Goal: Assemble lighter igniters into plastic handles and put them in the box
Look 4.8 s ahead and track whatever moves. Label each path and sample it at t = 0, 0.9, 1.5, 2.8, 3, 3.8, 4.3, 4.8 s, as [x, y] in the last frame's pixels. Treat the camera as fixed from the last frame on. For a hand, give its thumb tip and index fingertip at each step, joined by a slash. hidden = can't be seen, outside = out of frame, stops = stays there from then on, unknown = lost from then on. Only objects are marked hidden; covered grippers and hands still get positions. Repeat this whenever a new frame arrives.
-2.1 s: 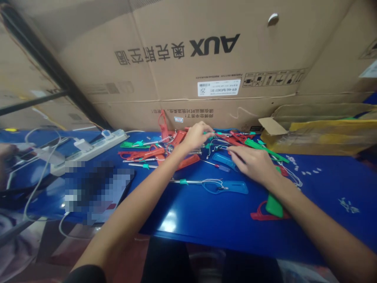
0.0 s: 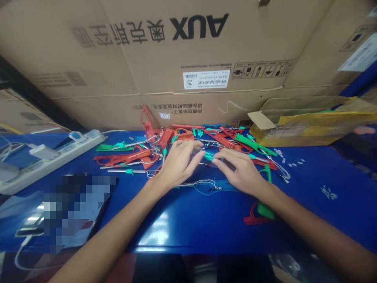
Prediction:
small green plastic trigger piece: [209, 156] [211, 178] [211, 185] [212, 186] [213, 186] [215, 184] stops
left hand: [203, 153]/[204, 148] [208, 174]/[207, 174] [206, 182]/[203, 182] [209, 186]/[205, 185] [210, 186]/[205, 184] [211, 182]/[205, 181] stops
right hand: [216, 161]/[213, 163] [217, 179]/[229, 180] [226, 194]/[229, 180] [224, 192]/[230, 185] [224, 192]/[230, 184] [222, 191]/[229, 184] [222, 190]/[229, 183] [223, 185]/[229, 184]

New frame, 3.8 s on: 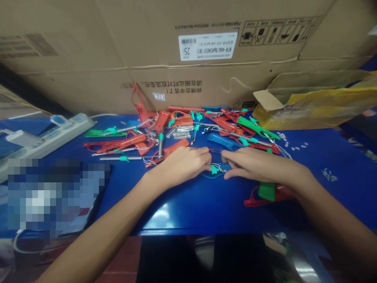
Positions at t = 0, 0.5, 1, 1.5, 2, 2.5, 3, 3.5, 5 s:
small green plastic trigger piece: [214, 170] [215, 169] [213, 167] [214, 166] [211, 165] stops
blue lighter handle with wired igniter tube: [223, 170] [223, 170] [221, 170] [222, 170] [219, 169] [217, 168] [216, 168] [216, 165] [218, 166]
right hand: [222, 176]/[229, 169] [223, 176]/[230, 168] [223, 170]/[229, 169] [224, 171]/[226, 169] [217, 172]/[220, 169] [215, 170]/[220, 168] [218, 167]/[221, 169] [216, 165]/[219, 167] [215, 166]/[222, 166]

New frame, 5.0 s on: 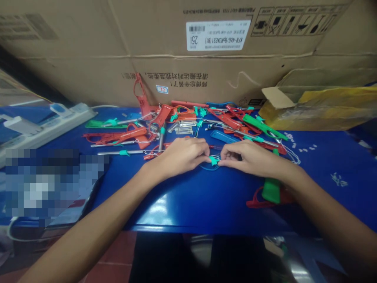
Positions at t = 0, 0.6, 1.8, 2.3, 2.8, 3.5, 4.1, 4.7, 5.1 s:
left hand: [209, 159]/[205, 157] [209, 158]/[205, 156] [212, 160]/[207, 159] [211, 164]/[206, 161] [202, 164]/[200, 163] [203, 160]/[199, 160] [203, 158]/[200, 158] stops
right hand: [218, 163]/[225, 164] [217, 165]/[224, 165] [218, 164]/[226, 165] [225, 165]/[223, 163] [220, 171]/[218, 157] [215, 169]/[218, 165] stops

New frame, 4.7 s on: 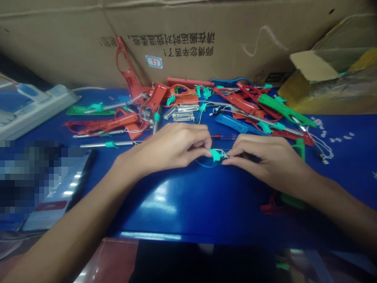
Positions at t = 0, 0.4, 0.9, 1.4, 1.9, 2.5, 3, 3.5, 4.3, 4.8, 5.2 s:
right hand: [225, 160]/[228, 161] [228, 158]/[225, 159] [231, 157]/[223, 160] [230, 158]/[230, 161] [228, 157]/[227, 160] [228, 160]/[226, 159] [228, 157]/[224, 158] [229, 160]/[223, 161] [228, 159]/[220, 161] [227, 157]/[219, 161] [225, 157]/[222, 159]

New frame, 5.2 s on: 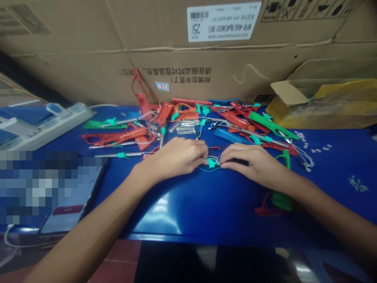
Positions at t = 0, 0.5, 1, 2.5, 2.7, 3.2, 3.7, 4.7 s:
small green plastic trigger piece: [211, 164] [214, 166] [214, 163] [218, 164] [218, 165] [220, 168] stops
blue lighter handle with wired igniter tube: [221, 165] [221, 168] [222, 164] [229, 166] [229, 166] [231, 169] stops
left hand: [206, 161]/[202, 161] [208, 160]/[206, 162] [209, 176]/[201, 170] [204, 169]/[205, 166] [204, 168]/[205, 166] [203, 168]/[210, 164] [203, 167]/[208, 162] [208, 170]/[207, 170]
right hand: [222, 165]/[220, 167] [224, 166]/[228, 168] [226, 165]/[230, 168] [225, 159]/[223, 162] [224, 159]/[223, 160] [224, 156]/[222, 157] [225, 157]/[221, 159] [228, 152]/[222, 152]

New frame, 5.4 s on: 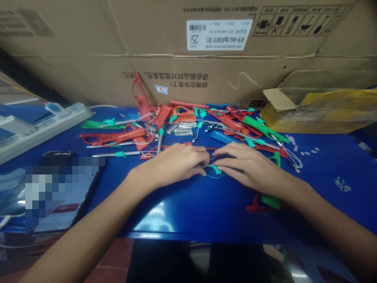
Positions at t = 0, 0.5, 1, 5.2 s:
small green plastic trigger piece: [216, 170] [217, 169] [218, 168] [216, 158]
blue lighter handle with wired igniter tube: [224, 172] [225, 171] [226, 171] [224, 158]
left hand: [204, 172]/[204, 168] [205, 172]/[209, 165] [205, 172]/[209, 166] [196, 232]/[194, 216]
right hand: [221, 169]/[213, 167] [219, 168]/[213, 167] [219, 168]/[213, 168] [251, 277]/[241, 266]

